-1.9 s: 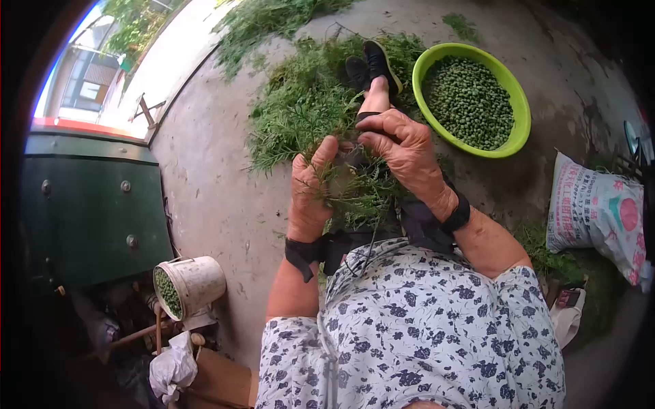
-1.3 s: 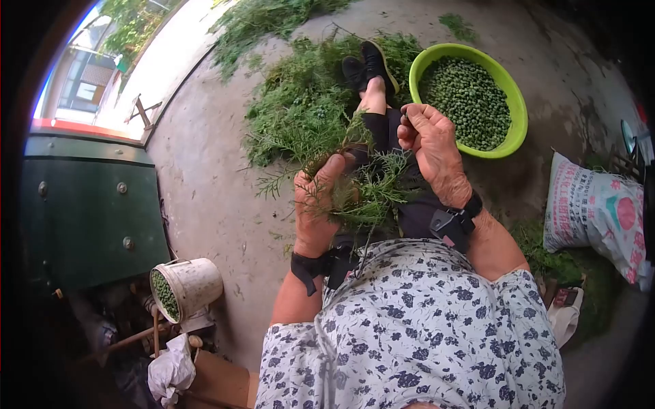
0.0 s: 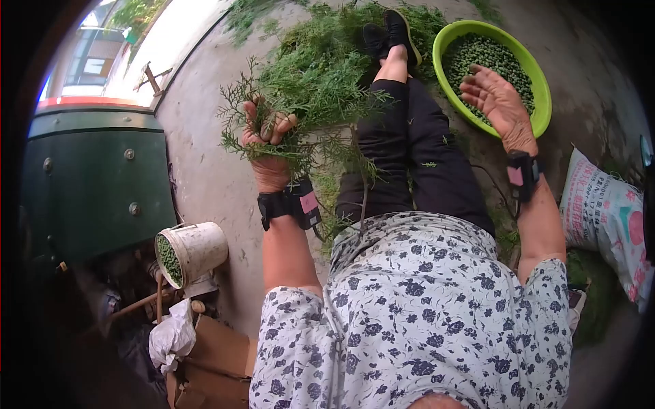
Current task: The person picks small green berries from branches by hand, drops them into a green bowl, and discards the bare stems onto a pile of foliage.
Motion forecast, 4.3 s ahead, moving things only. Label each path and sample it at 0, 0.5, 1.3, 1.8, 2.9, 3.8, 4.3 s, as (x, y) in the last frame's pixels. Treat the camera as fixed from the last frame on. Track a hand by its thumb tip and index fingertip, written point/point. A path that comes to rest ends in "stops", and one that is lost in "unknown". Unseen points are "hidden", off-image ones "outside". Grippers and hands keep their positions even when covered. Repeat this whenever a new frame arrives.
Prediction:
forked cypress branch: (312, 128) (314, 106) (329, 82) (272, 250) hidden hidden hidden
left hand: (244, 110)/(258, 103) (241, 81)/(258, 75) (343, 150)/(351, 152) (282, 259)/(284, 258) (325, 156)/(327, 157) (338, 106)/(335, 106) (302, 90)/(291, 84)
right hand: (482, 77)/(472, 73) (363, 145)/(363, 150) (356, 122)/(354, 129) (417, 142)/(414, 143) (422, 137)/(420, 132) (421, 122)/(426, 109) (422, 121)/(425, 106)

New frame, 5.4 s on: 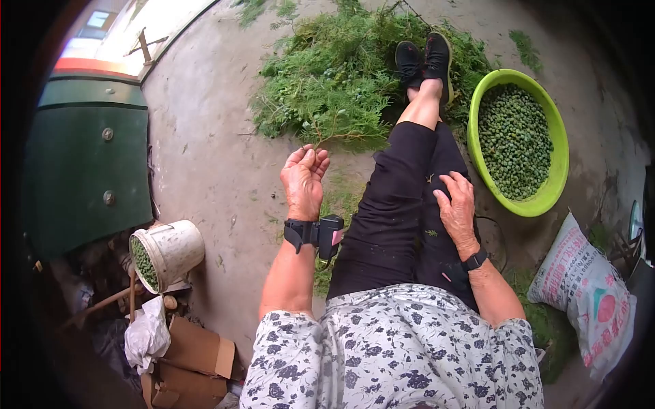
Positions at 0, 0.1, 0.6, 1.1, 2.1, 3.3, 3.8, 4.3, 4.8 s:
small leafy cypress sprig: (343, 123) (362, 137) (453, 216) (435, 260) (421, 260) (413, 268) (401, 252) (420, 249) (422, 239)
left hand: (309, 149)/(308, 147) (321, 161)/(321, 157) (400, 242)/(402, 223) (436, 282)/(429, 251) (430, 284)/(435, 272) (396, 267)/(413, 259) (394, 253)/(414, 250) (423, 274)/(422, 249) (410, 262)/(412, 244)
right hand: (438, 194)/(444, 178) (425, 195)/(427, 179) (467, 228)/(459, 208) (449, 277)/(443, 270) (436, 273)/(442, 255) (508, 237)/(505, 226) (430, 264)/(432, 249) (427, 267)/(429, 259) (452, 260)/(447, 255)

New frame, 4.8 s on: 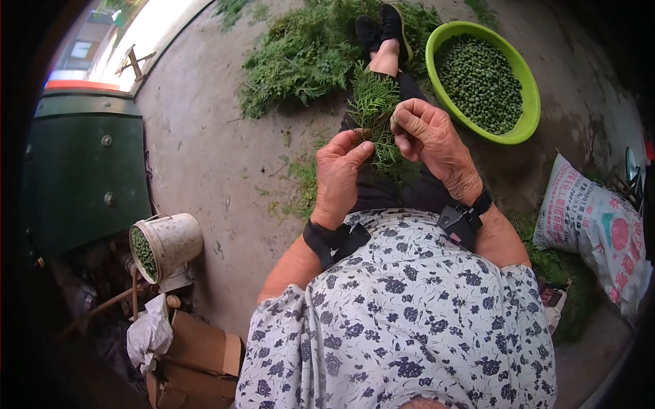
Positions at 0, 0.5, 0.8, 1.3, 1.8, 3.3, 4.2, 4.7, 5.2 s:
small leafy cypress sprig: (376, 121) (352, 116) (358, 121) (363, 126) (368, 123) (368, 124) (369, 129) (362, 119) (368, 122)
left hand: (369, 144)/(369, 131) (344, 134)/(345, 119) (356, 137)/(353, 120) (365, 145)/(351, 119) (372, 146)/(370, 129) (376, 141)/(381, 134) (376, 144)/(379, 135) (382, 153)/(382, 138) (387, 154)/(388, 140)
right hand: (401, 119)/(397, 120) (414, 126)/(412, 126) (389, 130)/(391, 125) (394, 124)/(398, 118) (389, 140)/(387, 129) (395, 136)/(388, 132) (415, 123)/(408, 115) (398, 140)/(394, 133) (397, 145)/(396, 137)

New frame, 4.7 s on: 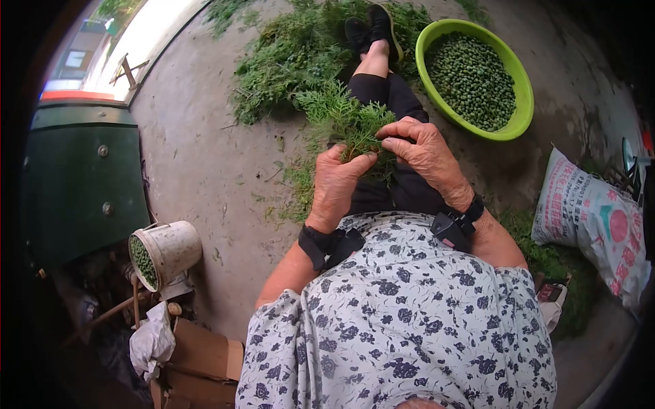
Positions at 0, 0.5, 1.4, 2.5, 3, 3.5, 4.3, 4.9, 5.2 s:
small leafy cypress sprig: (350, 123) (356, 125) (344, 124) (339, 124) (339, 122) (349, 115) (307, 144) (283, 152) (257, 140)
left hand: (371, 156)/(371, 141) (376, 157)/(377, 142) (361, 142)/(364, 134) (351, 140)/(358, 130) (351, 136)/(357, 128) (364, 144)/(366, 140) (308, 148)/(307, 149) (275, 157)/(277, 156) (259, 157)/(260, 157)
right hand: (387, 143)/(382, 135) (386, 147)/(384, 140) (380, 149)/(375, 137) (376, 149)/(370, 148) (370, 146)/(367, 148) (376, 149)/(376, 152) (503, 89)/(495, 88) (420, 116)/(413, 115) (407, 131)/(402, 126)

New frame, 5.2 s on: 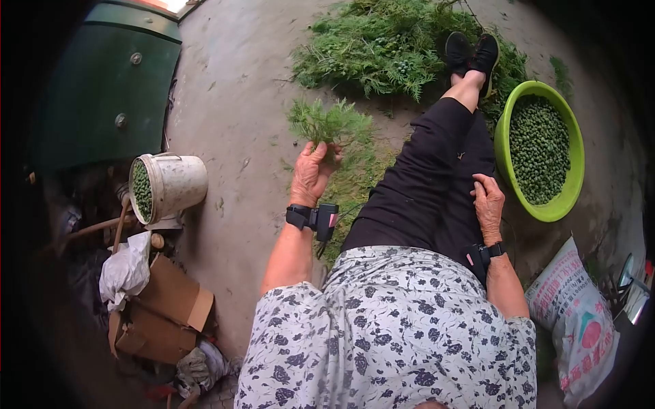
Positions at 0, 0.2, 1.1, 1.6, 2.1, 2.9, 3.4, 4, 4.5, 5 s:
small leafy cypress sprig: (327, 123) (343, 118) (432, 175) (350, 178) (358, 42) hidden hidden hidden hidden hidden
forked cypress branch with berries: hidden hidden hidden hidden hidden (345, 61) (345, 53) (356, 57) (359, 88) (361, 88)
left hand: (323, 142)/(323, 141) (336, 142)/(335, 141) (408, 191)/(410, 195) (334, 186)/(332, 188) (324, 71)/(324, 61) (362, 116)/(355, 107) (322, 65)/(318, 66) (342, 83)/(342, 82) (363, 127)/(362, 122) (347, 110)/(353, 113)
right hand: (477, 183)/(475, 176) (474, 181)/(471, 175) (470, 173)/(471, 163) (541, 175)/(532, 170) (470, 199)/(465, 193) (465, 178)/(456, 172) (470, 172)/(457, 167) stops

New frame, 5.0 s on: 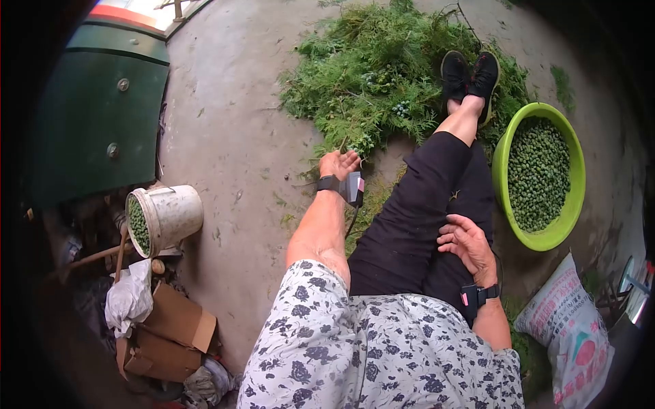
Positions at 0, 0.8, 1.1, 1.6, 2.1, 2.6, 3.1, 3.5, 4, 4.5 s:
forked cypress branch with berries: (350, 125) (349, 203) (441, 236) (464, 270) (450, 270) (438, 269) (443, 270) (452, 278) (449, 341) (452, 333)
left hand: (336, 148)/(343, 150) (332, 249)/(344, 238) (406, 282)/(415, 264) (417, 293)/(422, 251) (378, 281)/(401, 263) (371, 292)/(402, 261) (413, 310)/(426, 288) (421, 327)/(440, 294) (426, 333)/(441, 320) (432, 331)/(438, 324)
right hand: (458, 228)/(449, 217) (433, 241)/(421, 232) (449, 246)/(440, 234) (475, 283)/(474, 277) (475, 273)/(474, 267) (459, 266)/(455, 260) (451, 267)/(447, 265) (450, 267)/(445, 269) (499, 291)/(482, 285) (481, 315)/(478, 300)

